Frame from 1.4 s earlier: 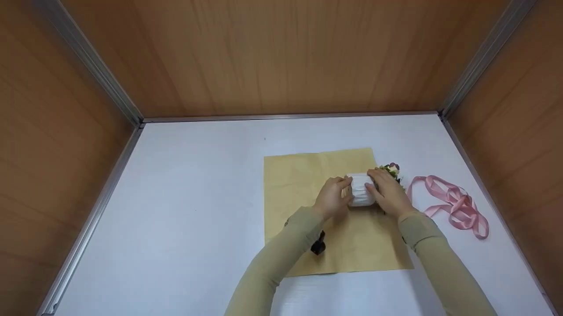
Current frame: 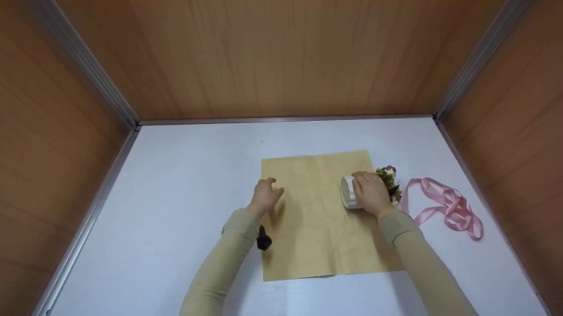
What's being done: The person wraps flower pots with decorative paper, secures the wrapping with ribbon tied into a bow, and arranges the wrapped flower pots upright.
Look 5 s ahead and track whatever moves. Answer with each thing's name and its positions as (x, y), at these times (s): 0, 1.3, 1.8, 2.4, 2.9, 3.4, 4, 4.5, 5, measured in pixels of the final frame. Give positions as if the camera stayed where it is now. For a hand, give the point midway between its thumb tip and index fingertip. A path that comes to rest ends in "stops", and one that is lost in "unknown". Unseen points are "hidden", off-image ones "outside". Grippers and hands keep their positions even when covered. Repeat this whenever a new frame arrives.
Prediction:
green and yellow wrapping paper: (325, 216) (325, 215) (325, 213) (325, 213) (327, 212) (331, 210) (335, 209) (343, 205) (352, 205)
left hand: (276, 185) (261, 190) (259, 193) (269, 198) (274, 189) (285, 178) (306, 170) (329, 167) (339, 167)
right hand: (348, 178) (348, 178) (348, 177) (348, 177) (348, 178) (348, 178) (347, 177) (349, 174) (371, 161)

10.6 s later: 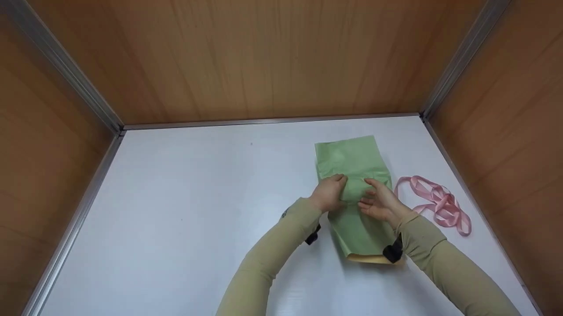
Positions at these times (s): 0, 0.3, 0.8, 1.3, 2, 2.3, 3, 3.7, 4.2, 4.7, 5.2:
green and yellow wrapping paper: (356, 197) (356, 197) (355, 195) (352, 192) (335, 189) (334, 190) (334, 194) stops
left hand: (342, 190) (344, 190) (344, 191) (344, 193) (327, 207) (327, 211) (313, 199) (309, 206) (309, 204) (306, 208) (276, 191)
right hand: (358, 186) (359, 198) (356, 198) (354, 196) (338, 195) (337, 197) (336, 191) (323, 183) (321, 183) (316, 183) (315, 184)

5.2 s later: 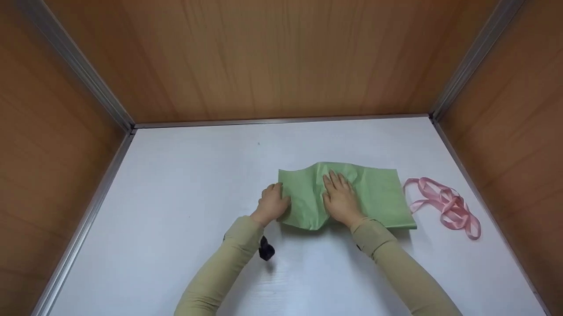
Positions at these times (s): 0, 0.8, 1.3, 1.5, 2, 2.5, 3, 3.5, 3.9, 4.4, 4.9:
green and yellow wrapping paper: (341, 197) (343, 196) (343, 196) (343, 197) (343, 196) (344, 196) (347, 196) (351, 197) (354, 197) (355, 195) (360, 193)
left hand: (281, 191) (279, 200) (279, 200) (281, 201) (285, 203) (293, 199) (305, 194) (315, 187) (321, 185) (326, 185) (329, 182)
right hand: (321, 184) (322, 180) (332, 179) (330, 180) (326, 184) (327, 185) (326, 185) (329, 183) (334, 178) (335, 173) (331, 172)

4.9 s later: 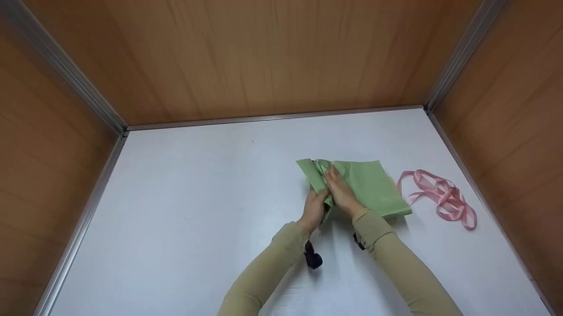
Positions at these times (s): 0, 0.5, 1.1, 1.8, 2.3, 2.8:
left hand: (323, 178) (325, 185) (338, 185) (346, 196) (345, 202) (345, 203)
right hand: (325, 168) (331, 164) (344, 162) (352, 164) (367, 159) (386, 172)

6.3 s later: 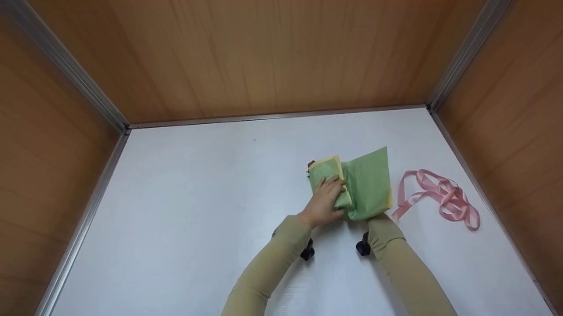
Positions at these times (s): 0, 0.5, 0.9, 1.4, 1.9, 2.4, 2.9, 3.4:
green and yellow wrapping paper: hidden (339, 186) (332, 190) (326, 192) (327, 193) (331, 193) stops

